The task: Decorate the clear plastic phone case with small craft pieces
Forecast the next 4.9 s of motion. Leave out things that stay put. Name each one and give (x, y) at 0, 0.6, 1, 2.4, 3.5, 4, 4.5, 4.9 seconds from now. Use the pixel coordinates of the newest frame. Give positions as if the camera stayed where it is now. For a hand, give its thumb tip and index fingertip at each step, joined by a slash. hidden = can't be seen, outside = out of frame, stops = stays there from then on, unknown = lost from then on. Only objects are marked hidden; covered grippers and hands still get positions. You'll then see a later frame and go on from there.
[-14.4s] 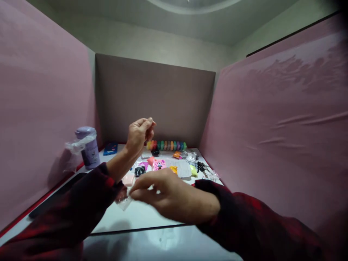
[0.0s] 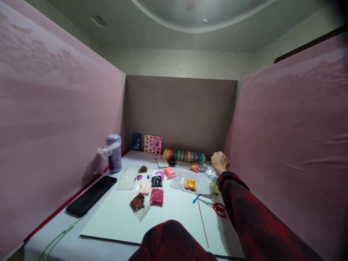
clear plastic phone case: (128, 178) (128, 178) (128, 178) (128, 178) (128, 178) (132, 180) (132, 176) (135, 170)
right hand: (212, 153)/(214, 152) (192, 180)/(192, 188) (191, 194)/(190, 199) (193, 192)/(195, 198) (190, 196)/(194, 202) stops

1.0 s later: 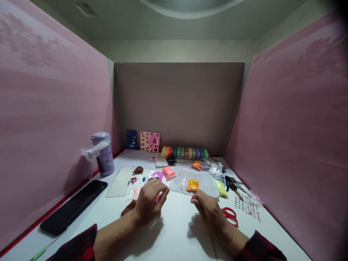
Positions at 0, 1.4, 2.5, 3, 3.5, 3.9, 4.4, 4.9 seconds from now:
clear plastic phone case: (120, 182) (120, 182) (120, 182) (125, 184) (124, 180) (126, 173) (118, 171) (125, 173)
left hand: (167, 191)/(168, 195) (131, 160)/(131, 163) (118, 170)/(116, 167) (123, 175)/(119, 173) (122, 166)/(119, 167) (125, 163)/(121, 164) (115, 155)/(110, 157) (121, 161)/(119, 160)
right hand: (194, 201)/(193, 207) (197, 198)/(199, 206) (193, 203)/(198, 211) (193, 204)/(197, 212) (193, 205)/(198, 214) (194, 205)/(198, 214) (198, 199)/(198, 211) (194, 203)/(199, 211)

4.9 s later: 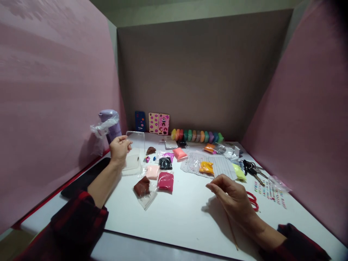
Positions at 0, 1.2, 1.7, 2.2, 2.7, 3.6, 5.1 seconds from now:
clear plastic phone case: (134, 151) (142, 157) stops
clear plastic phone case: hidden hidden (128, 160) (129, 148) (134, 140) (193, 187) (197, 182)
right hand: (209, 182)/(213, 190) (211, 184)/(213, 197) (210, 187)/(213, 199) (210, 188)/(213, 201) (209, 185)/(212, 193) (214, 178)/(214, 178) (210, 185)/(212, 193)

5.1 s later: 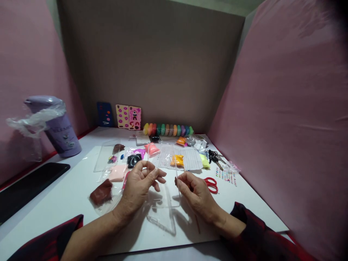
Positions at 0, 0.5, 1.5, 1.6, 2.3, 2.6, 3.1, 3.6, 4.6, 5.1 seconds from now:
clear plastic phone case: (164, 180) (164, 177) (160, 183) (160, 183) (161, 179) (160, 179) (155, 177) stops
left hand: (161, 167)/(153, 170) (170, 177)/(164, 173) (171, 180)/(166, 177) (171, 181)/(166, 178) (173, 184)/(169, 180) (172, 182)/(167, 178) (166, 176)/(161, 173) stops
right hand: (177, 180)/(179, 187) (174, 186)/(180, 190) (180, 184)/(178, 190) (179, 184)/(178, 190) (178, 186)/(178, 192) (179, 184)/(180, 191) (184, 186)/(176, 186) (182, 185)/(174, 185) (182, 186)/(178, 192) (189, 182)/(187, 187)

